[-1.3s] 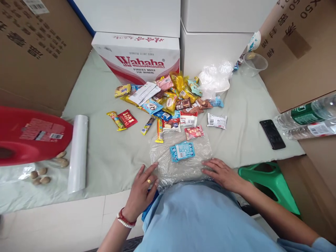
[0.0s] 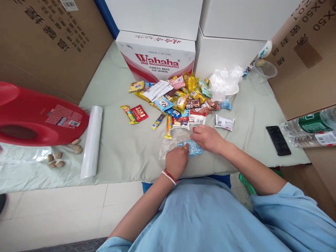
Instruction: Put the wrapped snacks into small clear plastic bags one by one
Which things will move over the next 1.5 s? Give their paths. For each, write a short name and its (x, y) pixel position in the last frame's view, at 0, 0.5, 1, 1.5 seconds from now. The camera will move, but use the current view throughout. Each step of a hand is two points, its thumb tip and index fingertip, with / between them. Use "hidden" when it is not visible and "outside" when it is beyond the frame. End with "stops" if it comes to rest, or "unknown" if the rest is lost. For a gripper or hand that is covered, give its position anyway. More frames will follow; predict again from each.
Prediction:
clear plastic wrap: (184, 146) (187, 149) (185, 150) (192, 149)
left hand: (187, 149)/(187, 146) (185, 150)/(182, 147) (157, 144)/(162, 142) (178, 151)/(178, 151)
right hand: (193, 139)/(192, 141) (194, 156)/(190, 148) (193, 156)/(182, 155) (193, 157)/(183, 157)

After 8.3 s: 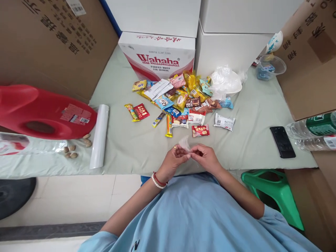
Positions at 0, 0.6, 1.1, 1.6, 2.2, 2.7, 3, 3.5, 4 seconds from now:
clear plastic wrap: (185, 144) (188, 145) (179, 149) (176, 152) (179, 153) (181, 152) (175, 156) (179, 150) (185, 149)
left hand: (191, 154)/(185, 152) (180, 150)/(181, 152) (167, 148)/(168, 151) (170, 147)/(171, 154) (161, 145)/(161, 145) (161, 140)/(162, 142) (148, 145)/(148, 149) (180, 162)/(174, 148) (180, 156)/(174, 150)
right hand: (188, 153)/(189, 155) (186, 150)/(190, 149) (192, 145)/(195, 145) (178, 152)/(175, 152) (194, 146)/(194, 146) (199, 144)/(200, 145) (203, 140)/(205, 142) (191, 136)/(194, 138) (201, 129)/(205, 130)

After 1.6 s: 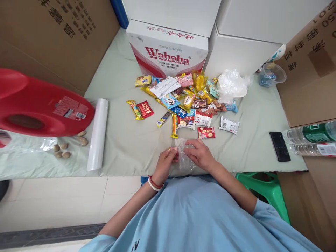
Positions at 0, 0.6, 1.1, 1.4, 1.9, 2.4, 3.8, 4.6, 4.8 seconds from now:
clear plastic wrap: (183, 153) (185, 154) (188, 153) (182, 157) (186, 151) (192, 150) (173, 156) (186, 154) (187, 154)
left hand: (180, 148)/(179, 155) (168, 145)/(167, 145) (170, 140)/(169, 142) (157, 145)/(154, 149) (191, 164)/(184, 149) (186, 157)/(180, 150) (145, 150)/(142, 151) (158, 167)/(166, 161) (166, 169)/(169, 165)
right hand: (187, 153)/(183, 153) (202, 148)/(202, 148) (208, 146)/(208, 147) (213, 142)/(213, 144) (201, 138)/(202, 139) (212, 131)/(214, 132) (205, 154)/(202, 154) (216, 146)/(209, 149) (210, 148)/(201, 149)

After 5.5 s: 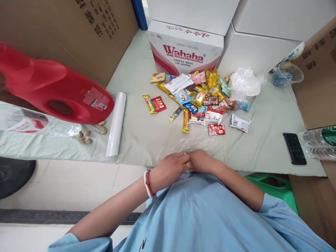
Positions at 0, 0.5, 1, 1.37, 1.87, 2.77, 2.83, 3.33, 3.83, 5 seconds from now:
clear plastic wrap: (195, 148) (187, 147) (187, 148) (187, 146) (189, 145) (188, 153) stops
yellow cake packet: (200, 98) (200, 98) (200, 98) (200, 98) (200, 98) (200, 98) (200, 98) (200, 98) (212, 89) (211, 79)
left hand: (184, 164)/(186, 167) (171, 153)/(169, 136) (166, 155)/(171, 132) (158, 146)/(169, 131) (174, 143)/(175, 138) (171, 143)/(170, 130) stops
right hand: (186, 165)/(184, 161) (192, 164)/(185, 151) (199, 164)/(191, 158) (176, 176)/(168, 174) unknown

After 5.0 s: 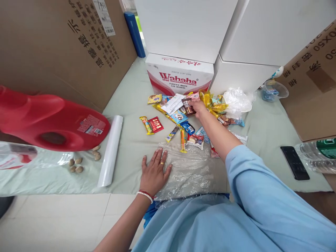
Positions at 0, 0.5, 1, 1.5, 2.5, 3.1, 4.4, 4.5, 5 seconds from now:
clear plastic wrap: (188, 174) (188, 174) (188, 174) (188, 174) (188, 174) (188, 174) (183, 163) (183, 163) (177, 167)
dark brown snack bar: (188, 106) (204, 140) (189, 165) (185, 166) (185, 167) (183, 171) (185, 171) (185, 171) (181, 171)
left hand: (170, 165)/(168, 151) (170, 165)/(168, 151) (171, 165)/(168, 151) (171, 165)/(168, 151) (170, 165)/(168, 151) (170, 165)/(168, 151) (144, 170)/(146, 164) (165, 177)/(170, 171) (182, 174)/(181, 173)
right hand: (186, 102)/(190, 102) (208, 138)/(211, 134) (193, 164)/(191, 161) (185, 170)/(182, 160) (187, 172)/(182, 161) (186, 176)/(180, 165) (200, 152)/(199, 150) (191, 149)/(188, 142) (186, 174)/(187, 177)

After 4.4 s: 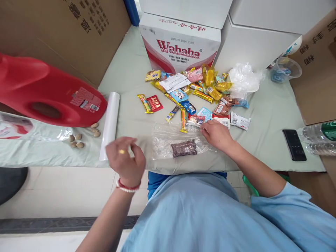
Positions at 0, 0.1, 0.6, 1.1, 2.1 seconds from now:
clear plastic wrap: (183, 143) (182, 142) (175, 147) (182, 151) (190, 144)
dark brown snack bar: (184, 148) (184, 148) (180, 148) (183, 146) (191, 143)
left hand: (142, 144)/(144, 139) (164, 152)/(169, 147) (181, 152)/(181, 152) (164, 163)/(172, 161) (182, 154)/(187, 147)
right hand: (200, 131)/(199, 129) (190, 128)/(188, 121) (185, 151)/(186, 154) (185, 159)/(182, 156) (197, 145)/(195, 139)

